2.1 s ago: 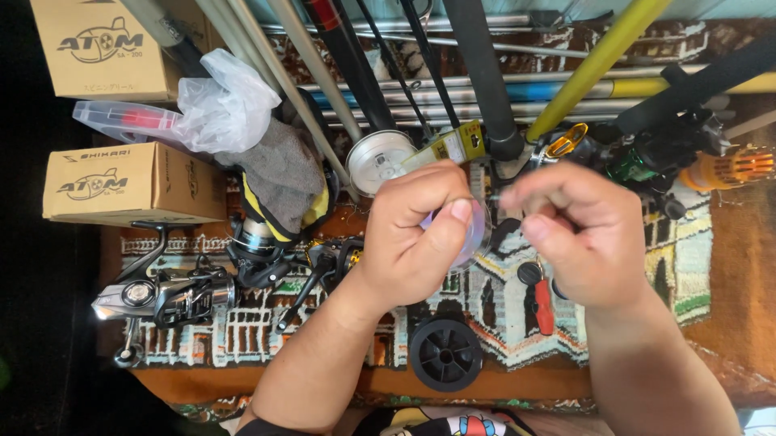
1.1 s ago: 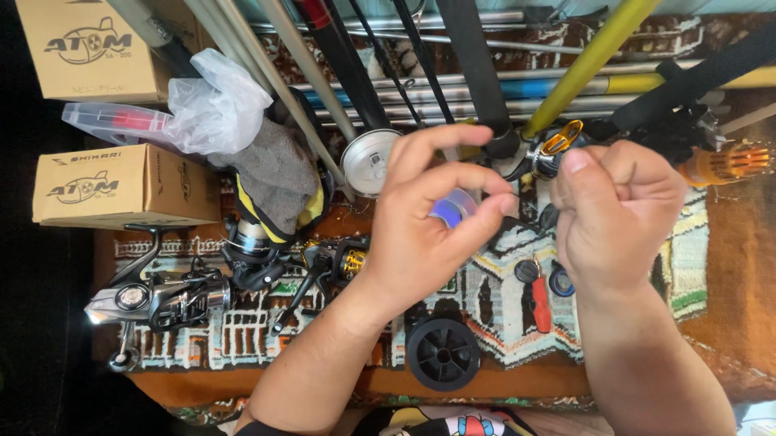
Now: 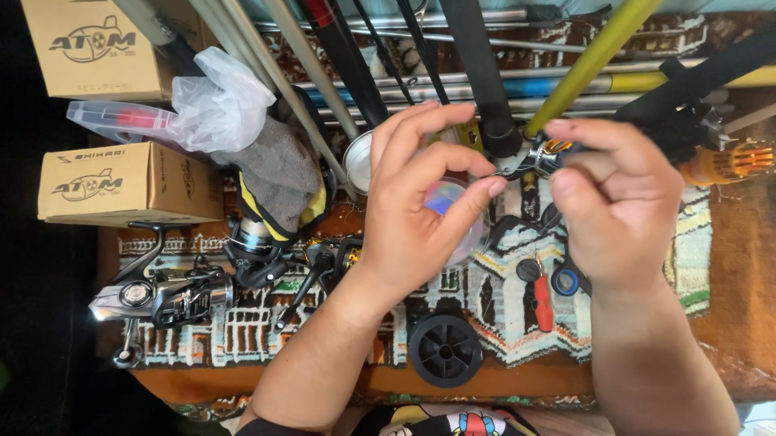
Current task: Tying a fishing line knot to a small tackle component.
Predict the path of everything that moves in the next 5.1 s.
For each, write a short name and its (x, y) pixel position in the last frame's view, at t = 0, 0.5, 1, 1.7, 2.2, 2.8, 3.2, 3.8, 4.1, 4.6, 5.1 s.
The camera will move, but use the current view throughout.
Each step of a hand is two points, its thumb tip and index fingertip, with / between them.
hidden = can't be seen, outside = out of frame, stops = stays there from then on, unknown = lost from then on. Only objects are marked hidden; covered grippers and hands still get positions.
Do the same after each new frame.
black-handled pliers: (526, 225) (526, 225) (526, 225) (522, 254) (524, 234) (502, 212) (496, 203) (511, 206) stops
small metal tackle piece: (501, 173) (511, 184) (515, 190) (570, 229) (556, 207) (528, 192) (519, 206) (533, 218) stops
thin clear fishing line: (533, 170) (522, 181) (520, 191) (576, 231) (561, 212) (547, 207) (531, 231) (549, 256) (539, 261) (537, 246) (541, 254)
left hand: (501, 189)/(485, 177) (503, 195)/(494, 186) (507, 212)/(504, 183) (517, 254)/(516, 233) (534, 226)/(532, 212) (519, 203)/(510, 190) (495, 196)/(474, 183) (515, 210)/(491, 208) (512, 206)/(488, 213) (514, 211)/(490, 223) (519, 217)/(498, 218)
right hand: (560, 181)/(560, 128) (532, 200)/(532, 161) (531, 197)/(528, 201) (587, 230)/(585, 225) (569, 211)/(560, 213) (567, 213)/(556, 220) (539, 247)/(523, 269) (567, 275)/(549, 332) (577, 287)/(547, 327) (607, 273)/(571, 317) (596, 287)/(592, 340)

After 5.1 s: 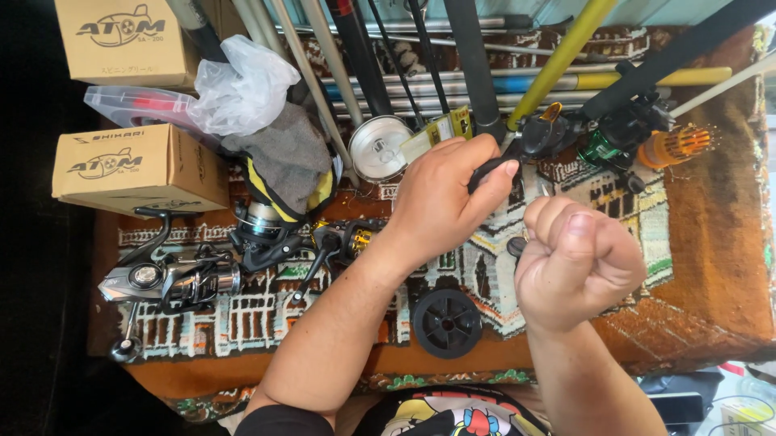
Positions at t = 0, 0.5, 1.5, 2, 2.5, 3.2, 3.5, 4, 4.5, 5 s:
black-handled pliers: (502, 156) (509, 158) (510, 155) (501, 151) (502, 154) (510, 155) (503, 151) (494, 147) (490, 141) (493, 137)
small metal tackle piece: (520, 174) (527, 174) (525, 167) (519, 169) (516, 171) (517, 177) (513, 173) (507, 163) stops
thin clear fishing line: (529, 197) (535, 200) (541, 199) (532, 202) (515, 181) (505, 208) (506, 206) (506, 182) (508, 174) (514, 175)
left hand: (508, 172)/(490, 176) (514, 175)/(491, 181) (515, 164)/(485, 184) (507, 159)/(487, 187) (506, 154)/(485, 189) (508, 161)/(492, 193) (501, 154)/(489, 187) (495, 146)/(488, 185) (494, 142)/(480, 180) (500, 138)/(493, 152)
right hand: (576, 218)/(575, 267) (575, 212)/(586, 262) (553, 210)/(581, 269) (577, 194)/(586, 232) (515, 182)/(510, 175) (505, 216)/(496, 216) (507, 216)/(495, 218) (506, 193)/(509, 164) (516, 177)/(510, 169) (522, 175)/(512, 175)

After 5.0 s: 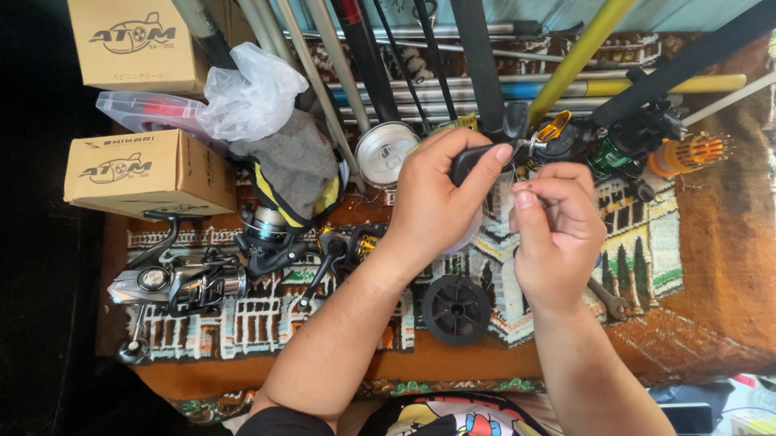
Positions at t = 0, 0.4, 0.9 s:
left hand: (504, 151)/(497, 163) (507, 157)/(509, 149) (503, 156)/(509, 149)
right hand: (525, 186)/(515, 185) (515, 195)/(509, 197) (534, 183)/(531, 189)

